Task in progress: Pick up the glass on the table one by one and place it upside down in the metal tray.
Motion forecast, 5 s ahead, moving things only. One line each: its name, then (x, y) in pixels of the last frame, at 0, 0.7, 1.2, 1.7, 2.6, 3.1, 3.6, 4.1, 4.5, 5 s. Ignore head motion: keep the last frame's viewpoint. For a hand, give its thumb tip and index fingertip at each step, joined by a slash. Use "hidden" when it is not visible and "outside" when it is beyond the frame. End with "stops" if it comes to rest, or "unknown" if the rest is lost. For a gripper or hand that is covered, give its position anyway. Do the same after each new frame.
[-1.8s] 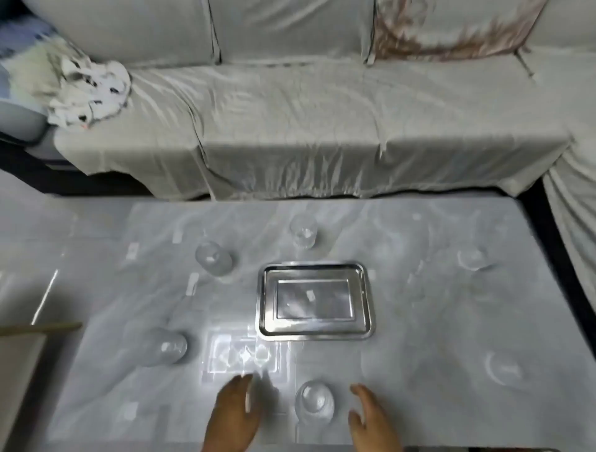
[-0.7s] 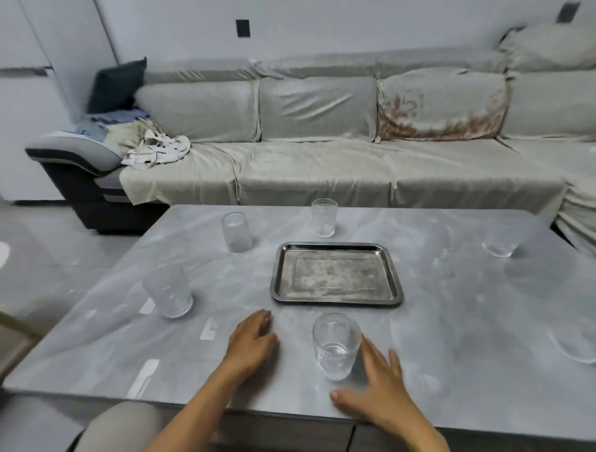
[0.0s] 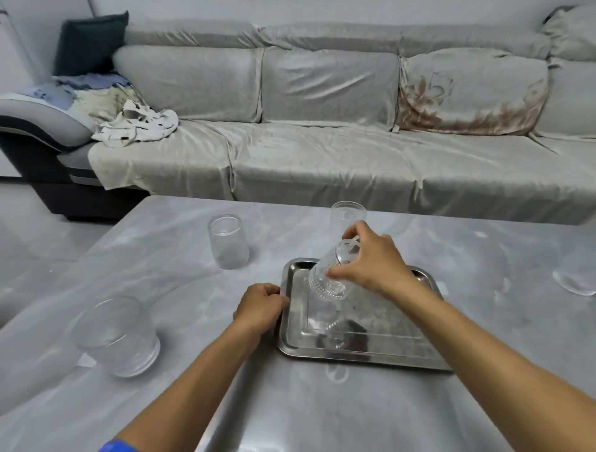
ribbed clear glass: (334, 270) (309, 272) (314, 266) stops
ribbed clear glass: (119, 336) (119, 336) (120, 341) (376, 335) (356, 274) stops
ribbed clear glass: (228, 241) (228, 241) (228, 241) (228, 241) (228, 241) (229, 242) (344, 269) (439, 290) (396, 275) (395, 277)
left hand: (287, 303)/(292, 302) (281, 305)/(282, 292) (147, 353)/(108, 307) (377, 388)/(374, 314) (286, 317)/(287, 307) (246, 242)/(213, 225) (376, 311)/(347, 236) (297, 325)/(296, 318) (285, 339)/(295, 318) (282, 334)/(291, 316)
right hand: (322, 273)/(342, 240) (293, 270)/(309, 247) (315, 393)/(301, 382) (393, 295)/(352, 300) (339, 292)/(368, 254) (358, 371)/(353, 346) (333, 336)/(369, 258) (414, 304)/(454, 270) (379, 291)/(405, 257) (399, 241)/(412, 222)

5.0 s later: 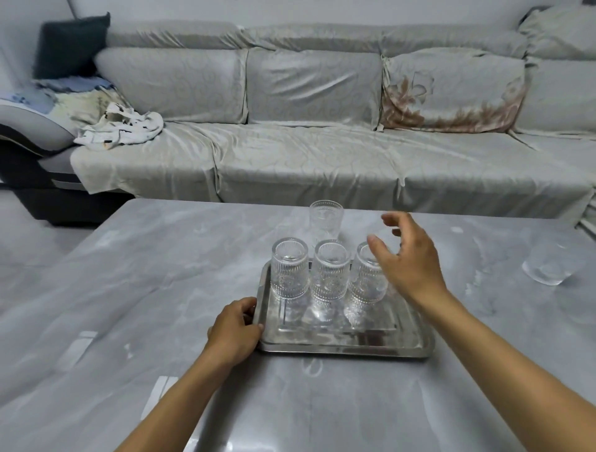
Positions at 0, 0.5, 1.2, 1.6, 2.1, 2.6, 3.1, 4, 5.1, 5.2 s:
ribbed clear glass: (326, 220) (322, 219) (324, 249) (278, 288) (292, 304) (298, 310) (298, 310) (298, 310) (288, 303) (289, 305)
ribbed clear glass: hidden hidden hidden hidden hidden outside outside (483, 374) (339, 304) (338, 305)
left hand: (260, 331)/(269, 313) (258, 327)/(273, 309) (301, 286)/(284, 252) (297, 295)/(259, 259) (309, 312)/(284, 267) (397, 313)/(381, 252) (513, 368)/(494, 290) (517, 435)/(461, 333) (280, 312)/(276, 279) (285, 318)/(285, 284)
right hand: (368, 236)/(382, 219) (329, 229)/(324, 229) (352, 274)/(350, 271) (344, 358)/(346, 325) (342, 378)/(338, 352) (432, 366)/(427, 334) outside (511, 349)/(488, 350) (327, 332)/(352, 286) (336, 335)/(359, 285)

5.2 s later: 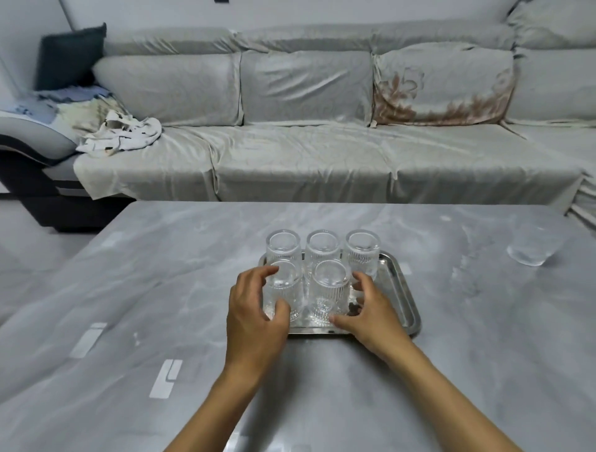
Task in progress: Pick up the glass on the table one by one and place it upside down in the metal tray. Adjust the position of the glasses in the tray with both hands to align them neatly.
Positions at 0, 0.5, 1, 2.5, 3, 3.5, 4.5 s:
ribbed clear glass: (535, 241) (535, 241) hidden (388, 292) (385, 290) (371, 291) (372, 290)
left hand: (279, 300)/(278, 269) (469, 336)/(462, 298) (491, 345)/(463, 309) (303, 271)/(300, 256) (252, 310)/(248, 265) (262, 313)/(258, 270) (257, 304)/(263, 256)
right hand: (328, 316)/(349, 270) (501, 284)/(525, 257) (543, 249)/(567, 214) (374, 315)/(398, 287) (410, 324)/(398, 278) (386, 320)/(381, 265) (394, 299)/(379, 251)

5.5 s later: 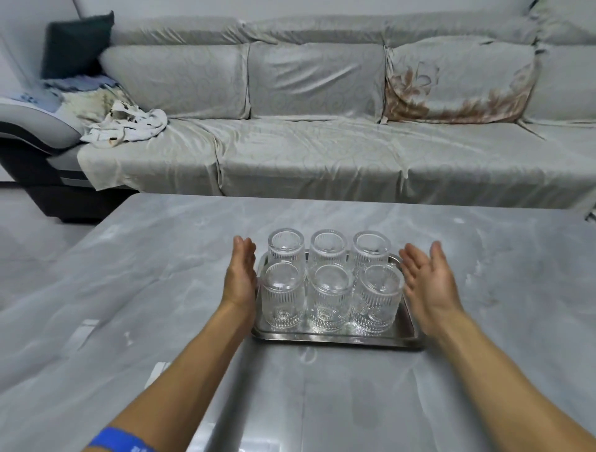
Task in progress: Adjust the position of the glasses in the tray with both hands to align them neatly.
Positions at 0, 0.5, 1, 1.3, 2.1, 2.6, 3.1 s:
left hand: (242, 238)/(255, 239) (243, 250)/(251, 248) (315, 346)/(323, 314) (299, 240)/(302, 243) (298, 206)/(317, 238) (256, 230)/(268, 235) (267, 318)/(275, 269)
right hand: (426, 243)/(397, 246) (436, 252)/(418, 257) (337, 351)/(332, 315) (406, 231)/(396, 236) (363, 206)/(337, 238) (404, 234)/(391, 240) (399, 328)/(377, 285)

